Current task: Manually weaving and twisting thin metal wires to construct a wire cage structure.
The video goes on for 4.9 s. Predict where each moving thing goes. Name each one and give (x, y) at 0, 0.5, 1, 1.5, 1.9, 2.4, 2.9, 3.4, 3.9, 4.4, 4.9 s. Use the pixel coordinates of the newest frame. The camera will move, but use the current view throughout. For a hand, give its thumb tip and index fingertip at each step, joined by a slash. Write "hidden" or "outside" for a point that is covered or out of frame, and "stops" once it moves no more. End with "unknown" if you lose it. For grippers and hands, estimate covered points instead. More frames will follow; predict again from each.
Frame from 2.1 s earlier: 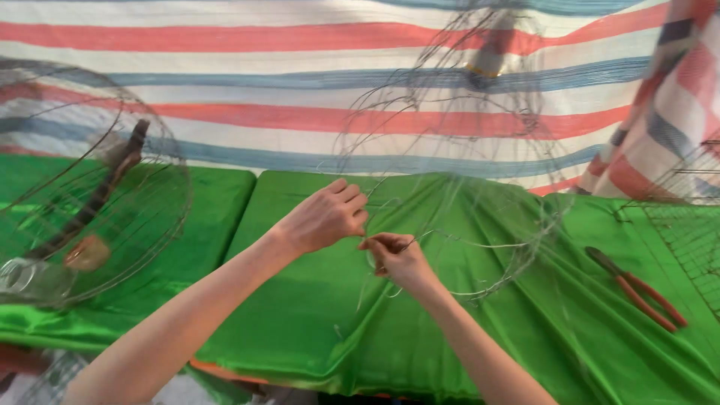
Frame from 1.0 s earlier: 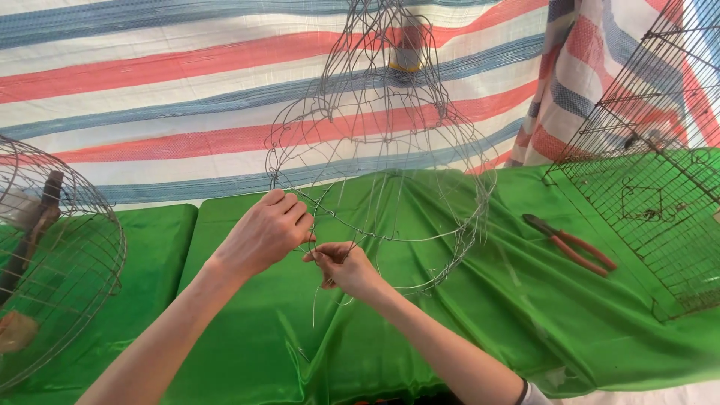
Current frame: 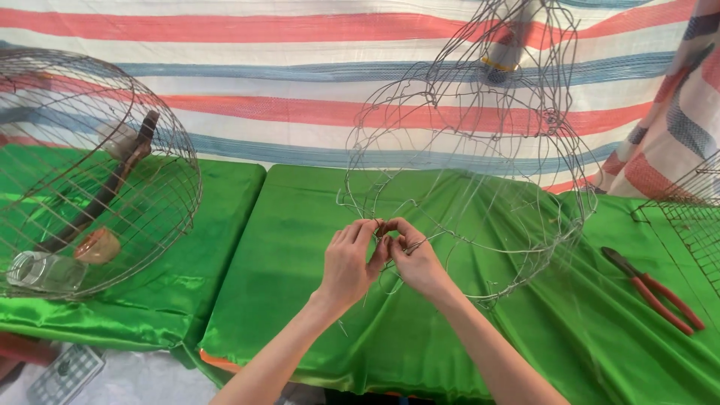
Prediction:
unfinished silver wire cage: (472, 155) (475, 155) (476, 156) (475, 155) (476, 158) (474, 160) (478, 157) (483, 157) (488, 155) (488, 159) (485, 163)
left hand: (383, 241)/(383, 227) (378, 234)/(391, 215) (383, 238)/(394, 214) (382, 240)/(386, 205) (381, 246)/(389, 217) (385, 232)/(389, 200) (385, 223)/(393, 196) (392, 219)/(402, 189) (398, 212)/(406, 196) (398, 230)/(391, 210) (389, 190)/(408, 196)
right hand: (390, 241)/(377, 234) (386, 236)/(378, 224) (384, 227)/(376, 232) (388, 224)/(383, 236) (396, 229)/(385, 220) (409, 239)/(418, 213) (413, 277)/(440, 235) (431, 221)/(430, 181) (411, 209)/(396, 180) (418, 210)/(396, 210) (420, 226)/(406, 219)

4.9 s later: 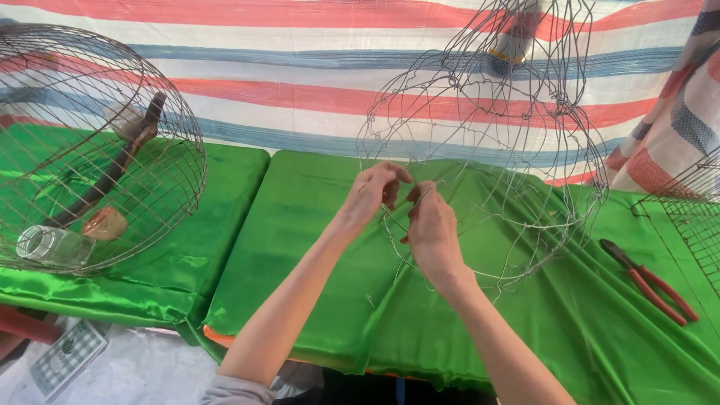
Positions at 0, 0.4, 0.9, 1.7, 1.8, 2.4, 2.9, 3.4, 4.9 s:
left hand: (392, 173)/(410, 179) (405, 154)/(400, 179) (406, 161)/(396, 176) (404, 160)/(392, 173) (403, 160)/(397, 172) (404, 172)/(407, 172) (407, 174)/(401, 183) (407, 173)/(407, 184) (416, 251)/(417, 235)
right hand: (422, 208)/(408, 201) (439, 215)/(436, 199) (440, 219)/(434, 217) (439, 212)/(429, 200) (451, 225)/(437, 215) (486, 249)/(478, 224) (419, 220)/(410, 215) (429, 230)/(422, 225) (419, 242)/(421, 242)

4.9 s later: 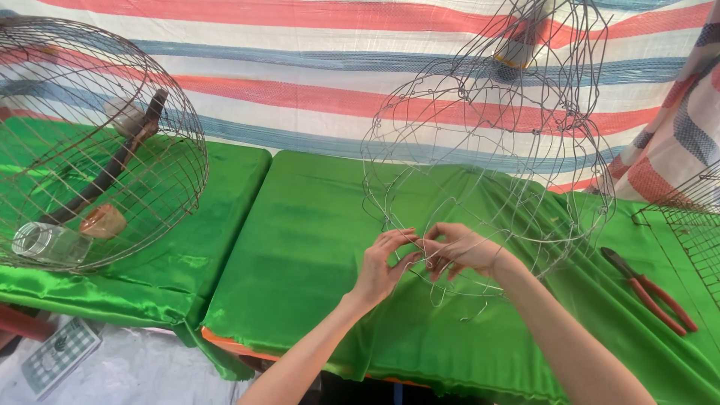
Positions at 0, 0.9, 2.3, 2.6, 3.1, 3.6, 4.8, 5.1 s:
unfinished silver wire cage: (491, 151) (487, 150) (488, 152) (488, 153) (488, 149) (493, 146) (495, 131) (489, 132)
left hand: (417, 255)/(418, 239) (413, 260)/(421, 260) (394, 249)/(402, 248) (391, 236)/(390, 246) (400, 243)/(397, 247) (398, 250)/(399, 245) (398, 240)/(405, 231) (396, 231)/(409, 218)
right hand: (420, 247)/(422, 247) (395, 237)/(396, 244) (425, 295)/(413, 265) (389, 278)/(394, 246) (400, 255)/(396, 241) (399, 245)/(381, 245) (388, 234)/(371, 225) (391, 228)/(371, 231)

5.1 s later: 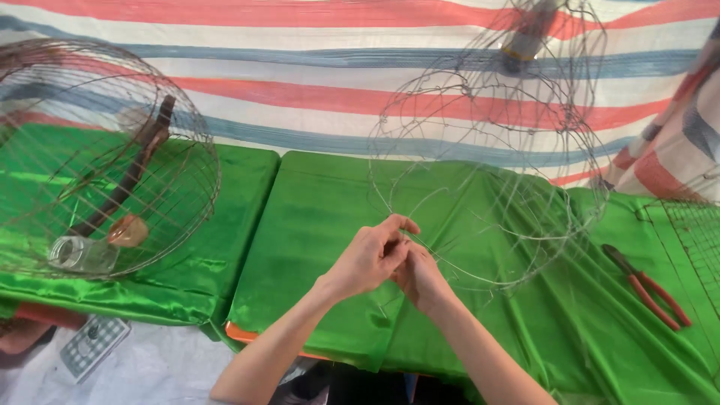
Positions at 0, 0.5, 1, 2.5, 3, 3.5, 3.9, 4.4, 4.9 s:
unfinished silver wire cage: (493, 149) (494, 147) (492, 146) (491, 144) (483, 134) stops
left hand: (403, 248)/(415, 235) (370, 211)/(371, 219) (398, 242)/(393, 225) (383, 271)/(381, 266) (365, 253)/(373, 243) (355, 230)/(374, 243) (357, 216)/(375, 220) (346, 237)/(373, 250) (364, 269)/(365, 269)
right hand: (399, 237)/(379, 239) (401, 253)/(389, 237) (403, 242)/(377, 252) (433, 269)/(387, 244) (359, 250)/(362, 246) (355, 221)/(353, 217) (353, 213)/(349, 211) (349, 212)/(343, 213) (348, 215)/(349, 218)

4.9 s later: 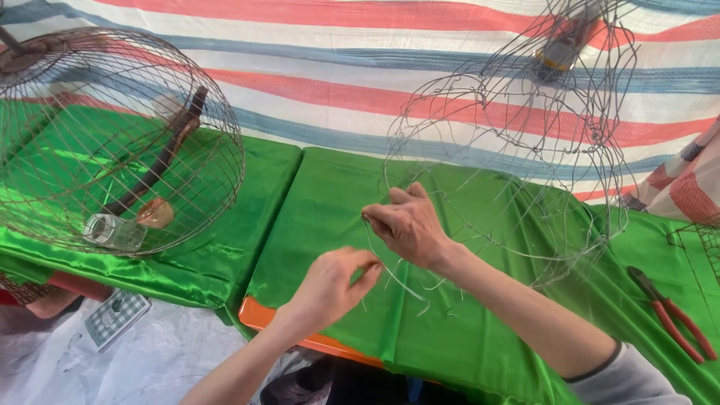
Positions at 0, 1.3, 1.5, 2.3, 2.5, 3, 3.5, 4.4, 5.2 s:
left hand: (379, 271)/(379, 272) (377, 224)/(370, 223) (373, 225)/(368, 223) (354, 191)/(353, 201) (349, 204)/(349, 212) (374, 233)/(373, 227) (369, 240)/(366, 248) (403, 243)/(413, 244) (407, 238)/(418, 228)
right hand: (367, 217)/(368, 220) (375, 212)/(372, 218) (370, 217)/(372, 220) (374, 217)/(370, 223) (373, 226)/(378, 232) (383, 237)/(395, 235) (378, 235)/(394, 230) (502, 257)/(534, 215) (536, 262)/(557, 239)

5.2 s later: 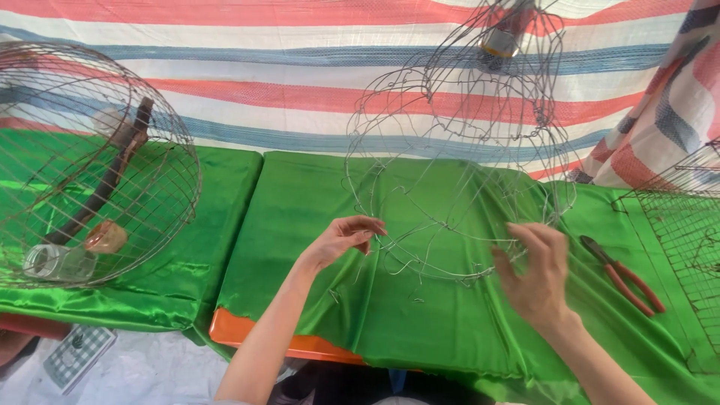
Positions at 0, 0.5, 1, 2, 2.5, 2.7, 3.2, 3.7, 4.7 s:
left hand: (371, 235)/(381, 224) (371, 241)/(377, 224) (364, 205)/(374, 225) (368, 212)/(379, 225) (369, 219)/(380, 215) (368, 222)/(374, 214) (372, 217)/(385, 229) (386, 226)/(384, 227) (440, 252)/(447, 249)
right hand: (493, 245)/(508, 221) (413, 226)/(422, 200) (420, 205)/(409, 189) (501, 240)/(495, 230) (471, 288)/(432, 263) (472, 285)/(429, 263) (467, 293)/(455, 263) (448, 297)/(426, 259) (449, 239)/(432, 233)

